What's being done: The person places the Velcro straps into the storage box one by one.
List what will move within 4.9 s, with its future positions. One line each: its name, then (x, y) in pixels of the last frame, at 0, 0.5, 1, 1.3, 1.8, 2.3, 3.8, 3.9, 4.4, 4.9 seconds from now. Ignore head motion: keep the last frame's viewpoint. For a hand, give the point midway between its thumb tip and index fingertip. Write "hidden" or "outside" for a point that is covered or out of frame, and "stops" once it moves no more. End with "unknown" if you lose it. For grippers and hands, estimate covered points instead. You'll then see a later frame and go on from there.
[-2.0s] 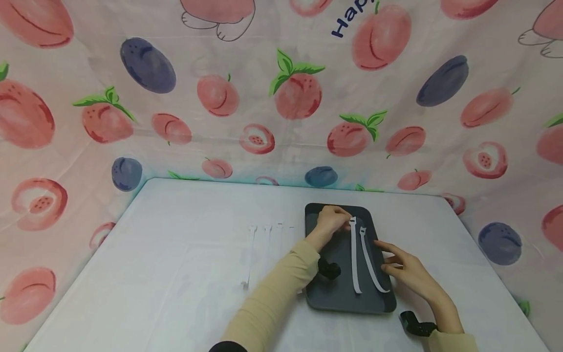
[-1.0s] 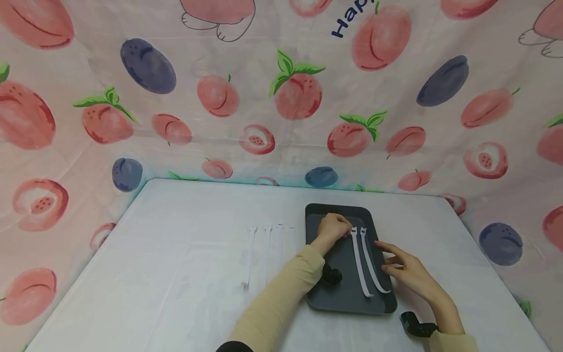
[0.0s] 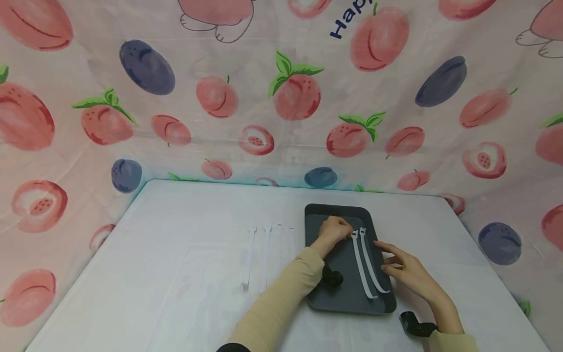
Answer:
left hand: (352, 231) (350, 225) (344, 224) (341, 223) (334, 221) (315, 214) (250, 206) (246, 207) (242, 214) (246, 219)

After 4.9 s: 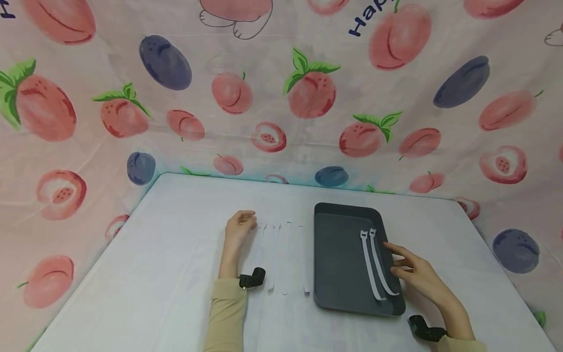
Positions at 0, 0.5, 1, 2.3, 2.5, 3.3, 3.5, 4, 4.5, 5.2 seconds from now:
white Velcro strap: (259, 254) (259, 254) (260, 253) (259, 251) (258, 251) (259, 248) (259, 247) (260, 244) (268, 245) (297, 254)
left hand: (256, 215) (260, 218) (262, 218) (263, 217) (263, 217) (263, 213) (264, 211) (264, 206) (274, 204) (304, 211)

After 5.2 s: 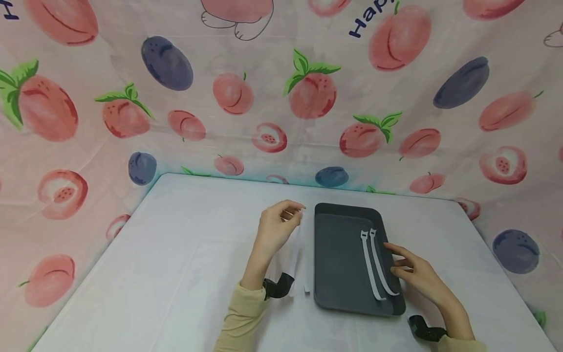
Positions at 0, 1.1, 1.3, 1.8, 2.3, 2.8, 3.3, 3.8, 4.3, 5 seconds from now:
white Velcro strap: (297, 253) (336, 263) (342, 262) (352, 255) (358, 252) (356, 254) (356, 260) stops
left hand: (305, 211) (342, 221) (350, 219) (359, 215) (360, 214) (355, 220) (354, 230) (353, 232) (354, 230) (351, 218)

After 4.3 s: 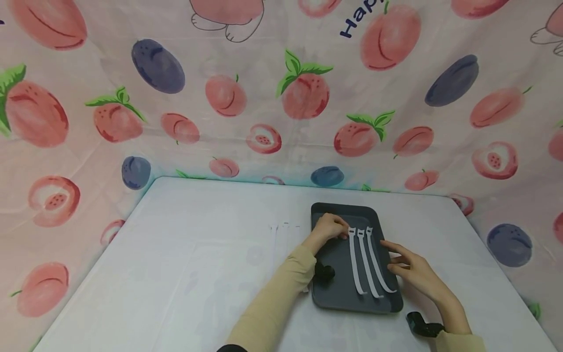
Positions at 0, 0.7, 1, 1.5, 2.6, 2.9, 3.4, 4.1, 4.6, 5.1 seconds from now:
left hand: (350, 229) (347, 217) (347, 214) (342, 215) (308, 219) (299, 220) (281, 217) (271, 212) (273, 216) (274, 220)

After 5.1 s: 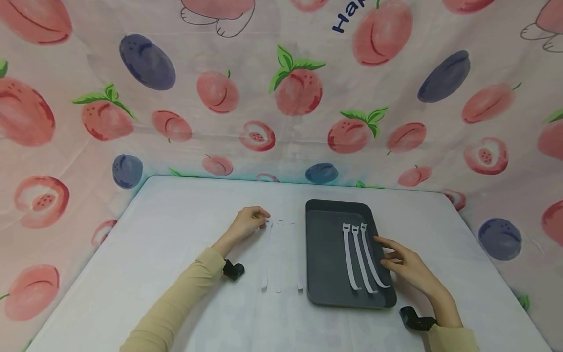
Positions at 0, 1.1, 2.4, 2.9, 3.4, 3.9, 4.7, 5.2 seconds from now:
white Velcro strap: (267, 256) (267, 256) (266, 257) (266, 257) (268, 259) (275, 260) (309, 258) (329, 253)
left hand: (269, 218) (271, 219) (270, 225) (273, 224) (276, 222) (286, 219) (320, 212) (337, 206)

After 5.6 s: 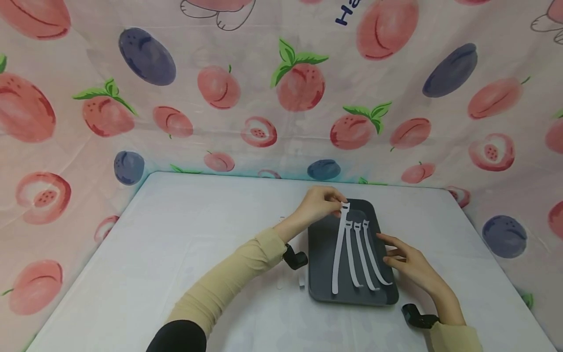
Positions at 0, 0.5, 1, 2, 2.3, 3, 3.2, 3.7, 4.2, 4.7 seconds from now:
white Velcro strap: (339, 248) (339, 254) (341, 260) stops
left hand: (345, 204) (344, 211) (342, 219) (342, 222) (341, 219) (328, 209) (321, 207) (300, 204) (286, 201) (281, 205)

